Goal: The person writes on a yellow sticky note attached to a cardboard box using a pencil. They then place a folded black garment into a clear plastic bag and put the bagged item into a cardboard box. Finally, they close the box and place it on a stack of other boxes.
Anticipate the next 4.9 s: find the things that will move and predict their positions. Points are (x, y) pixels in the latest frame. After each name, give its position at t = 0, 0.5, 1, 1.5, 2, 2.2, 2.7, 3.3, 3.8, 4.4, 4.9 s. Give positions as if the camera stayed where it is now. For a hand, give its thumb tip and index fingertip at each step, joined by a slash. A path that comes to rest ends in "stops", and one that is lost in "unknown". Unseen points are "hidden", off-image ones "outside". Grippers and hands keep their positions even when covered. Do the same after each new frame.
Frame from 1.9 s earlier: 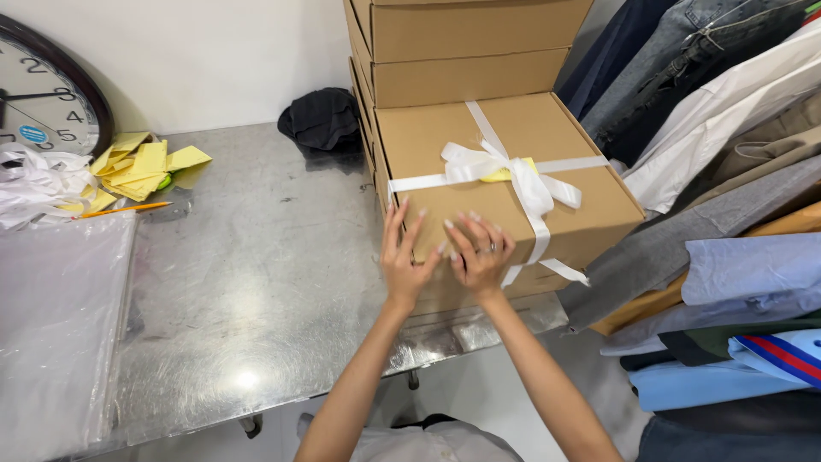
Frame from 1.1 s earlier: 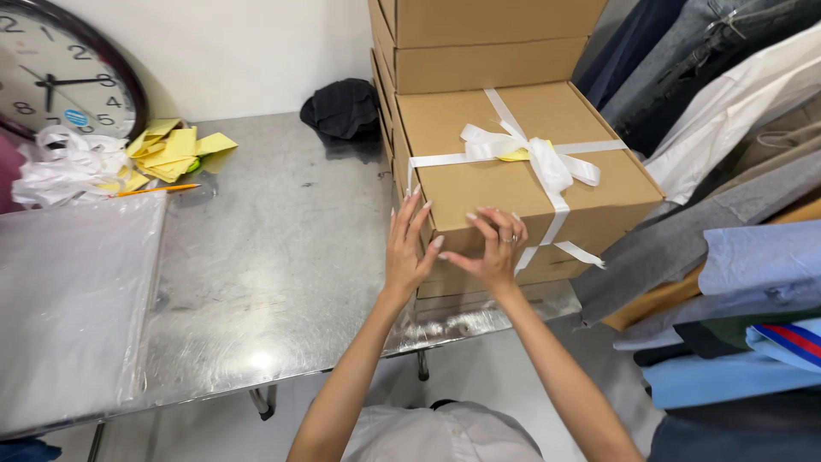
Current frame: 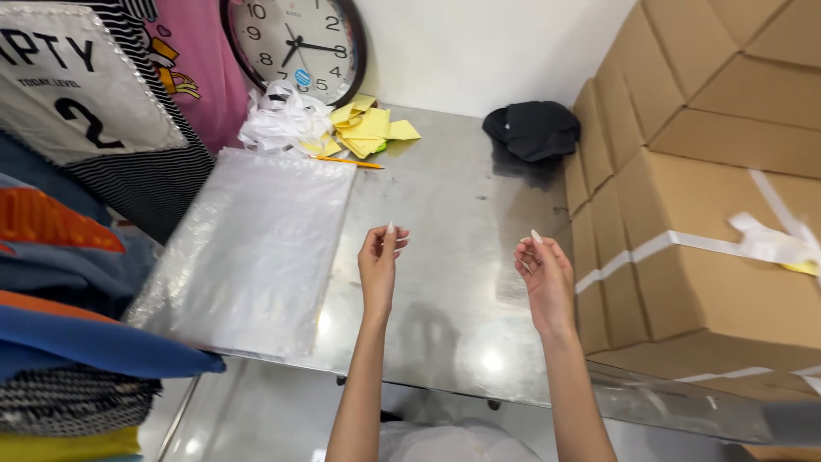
clear plastic bag: (254, 250) (254, 250) (254, 250) (254, 250) (254, 250) (254, 250) (254, 250) (254, 250) (262, 250) (304, 257) (341, 240)
left hand: (391, 227)/(400, 230) (359, 217)/(348, 232) (345, 219)/(344, 226) (336, 258)/(320, 250) (339, 256)/(327, 257) (337, 255)/(320, 249) (329, 256)/(324, 256) (334, 257)/(327, 258) (334, 262)/(322, 255) (340, 254)/(340, 248) (354, 277)/(352, 270)
right hand: (537, 239)/(530, 242) (440, 238)/(435, 239) (397, 221)/(394, 223) (405, 237)/(402, 240) (413, 243)/(411, 244) (416, 241)/(414, 243) (428, 241)/(425, 243) (426, 243)/(423, 244) (392, 242)/(389, 244) (429, 205)/(409, 217) (407, 239)/(406, 231)

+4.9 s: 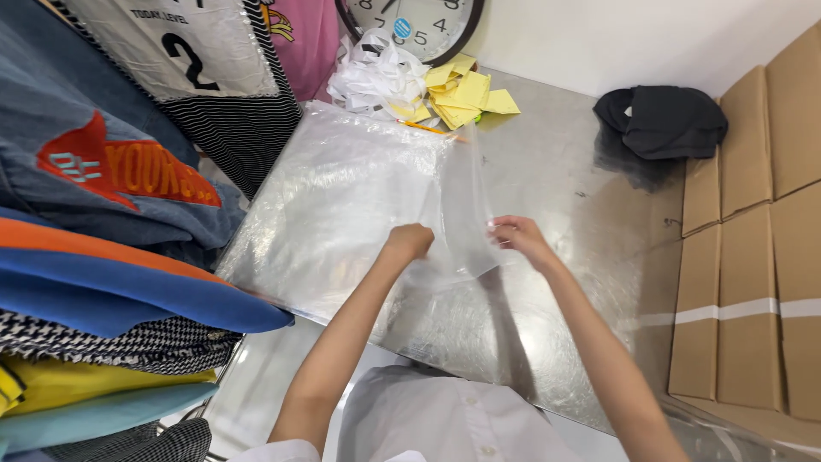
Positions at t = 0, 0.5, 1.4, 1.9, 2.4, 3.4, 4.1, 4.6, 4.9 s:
folded black garment: (662, 122) (662, 122) (667, 122) (648, 120) (583, 211) (589, 202) (594, 222) (599, 198) (605, 171)
clear plastic bag: (417, 218) (427, 222) (473, 209) (468, 239) (481, 251) (596, 192) (604, 217) (594, 204) (606, 200)
left hand: (424, 258)/(422, 251) (456, 195)/(454, 201) (498, 162)/(485, 158) (493, 173)/(491, 182) (530, 227)/(517, 212) (626, 267)/(638, 262) (583, 283)/(601, 258) (496, 240)/(503, 218) (519, 247)/(537, 234)
right hand: (491, 232)/(489, 222) (488, 245)/(496, 243) (677, 115)/(650, 143) (645, 147)/(630, 150) (588, 229)/(578, 232) (601, 222)/(579, 224) (592, 230)/(585, 222) (599, 208)/(583, 211) (607, 174)/(590, 181)

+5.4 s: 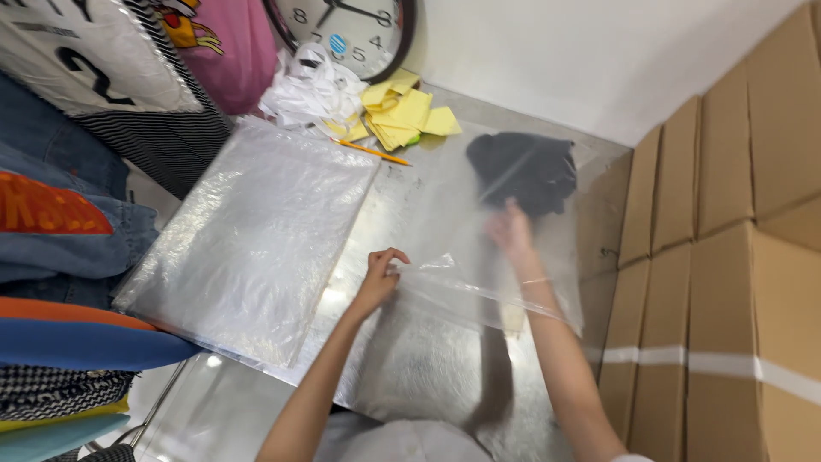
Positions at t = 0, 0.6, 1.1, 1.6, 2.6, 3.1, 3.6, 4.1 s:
folded black garment: (523, 172) (522, 172) (518, 204) (506, 228) (529, 199) (493, 247) (493, 245) (488, 269)
clear plastic bag: (490, 221) (502, 223) (486, 261) (474, 291) (524, 197) (484, 261) (478, 257) (480, 273)
left hand: (395, 278)/(407, 261) (409, 280)/(404, 270) (395, 262)/(385, 263) (399, 258)/(398, 249) (454, 124)/(451, 131) (390, 266)/(388, 262) (403, 245)/(400, 253) (411, 242)/(398, 229)
right hand: (512, 198)/(502, 206) (561, 266)/(573, 273) (554, 313)/(566, 320) (550, 313)/(555, 311) (639, 223)/(632, 227) (558, 326)/(565, 331) (538, 316)/(540, 319) (570, 318)/(574, 322)

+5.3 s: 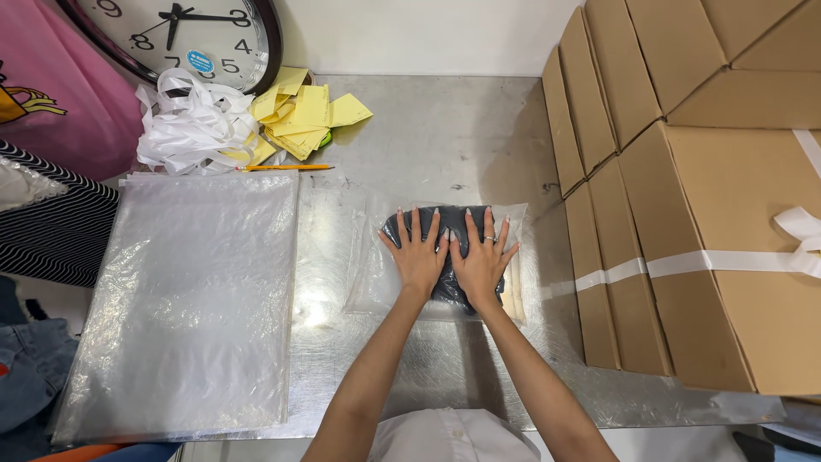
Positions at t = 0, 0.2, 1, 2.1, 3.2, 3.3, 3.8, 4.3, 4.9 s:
folded black garment: (446, 250) (446, 250) (449, 258) (447, 267) (436, 266) (413, 259) (271, 258) (262, 264) (262, 264)
clear plastic bag: (439, 259) (439, 259) (438, 262) (438, 269) (425, 268) (404, 261) (262, 259) (251, 269) (251, 269)
left hand: (445, 235)/(438, 213) (444, 234)/(437, 212) (361, 243)/(361, 258) (450, 252)/(448, 227) (360, 253)/(356, 258) (329, 243)/(331, 247) (166, 273)/(168, 271) (204, 168)/(233, 170) outside
right hand: (456, 240)/(466, 217) (454, 240)/(466, 215) (515, 259)/(511, 270) (453, 251)/(461, 228) (499, 259)/(500, 268) (483, 248)/(482, 251) (348, 224)/(351, 220) (492, 222)/(498, 215) outside

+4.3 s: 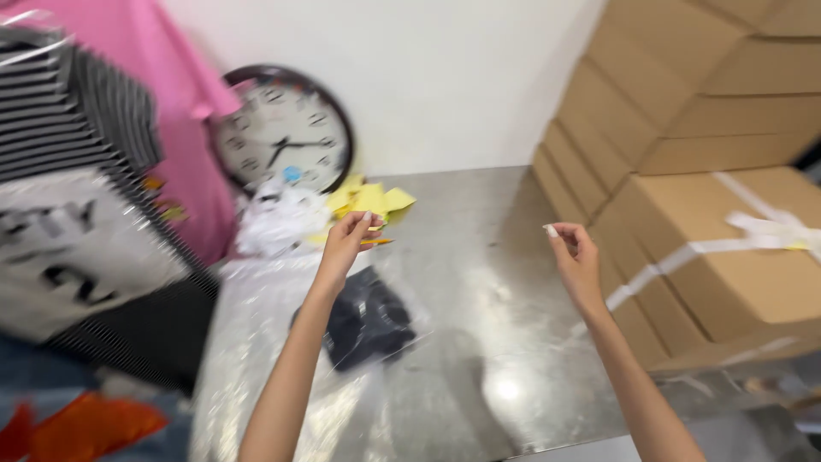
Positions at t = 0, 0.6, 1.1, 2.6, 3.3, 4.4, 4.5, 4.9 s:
brown cardboard box with hinged lid: (731, 15) (731, 15) outside (500, 217) (526, 276) (506, 217) stops
left hand: (369, 214)/(377, 218) (682, 90)/(684, 98) (714, 11)/(699, 46) (408, 224)/(413, 233) (427, 265)/(428, 279) (436, 284)/(421, 283) (422, 283)/(416, 278) (326, 315)/(291, 323)
right hand: (549, 232)/(551, 228) outside (820, 40)/(794, 47) (623, 258)/(613, 262) (655, 265)/(661, 267) (552, 97)/(554, 90) (544, 105)/(541, 100) (487, 213)/(481, 204)

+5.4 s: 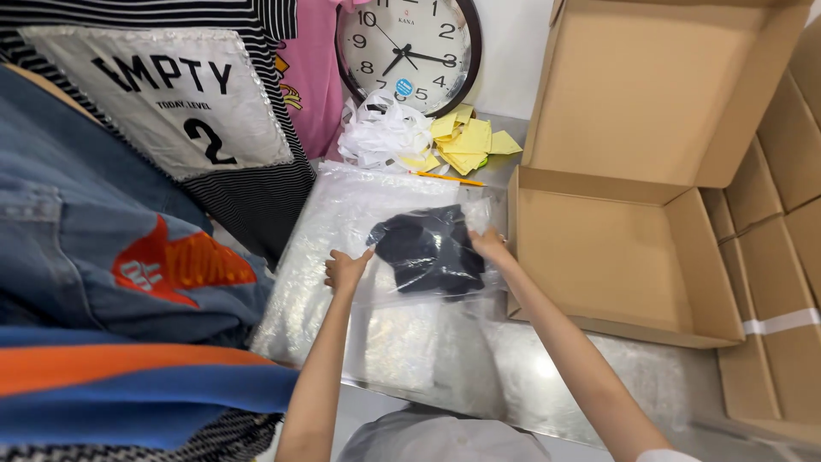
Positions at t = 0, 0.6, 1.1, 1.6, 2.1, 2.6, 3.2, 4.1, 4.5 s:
folded black garment: (430, 252) (482, 226) (602, 237) (589, 229) (590, 229) hidden hidden hidden hidden
clear plastic bag: (423, 254) (470, 227) (591, 237) (583, 234) (583, 232) hidden hidden hidden hidden
brown cardboard box with hinged lid: (616, 193) (616, 193) (616, 193) (621, 190) (617, 202) (628, 258) (638, 267) (610, 271) (607, 270)
left hand: (375, 246)/(336, 254) (397, 206)/(400, 213) (535, 217)/(525, 218) (540, 152)/(530, 149) (526, 183)/(518, 180) (507, 207)/(509, 204) (546, 268)/(543, 244) (533, 274)/(494, 272) (532, 273)/(496, 274)
right hand: (466, 226)/(484, 225) (555, 225)/(556, 227) (671, 232)/(676, 226) (628, 246)/(632, 222) (743, 221)/(752, 214) (751, 275)/(740, 256) (741, 322)/(761, 287) (686, 327)/(693, 331) (688, 329)/(690, 332)

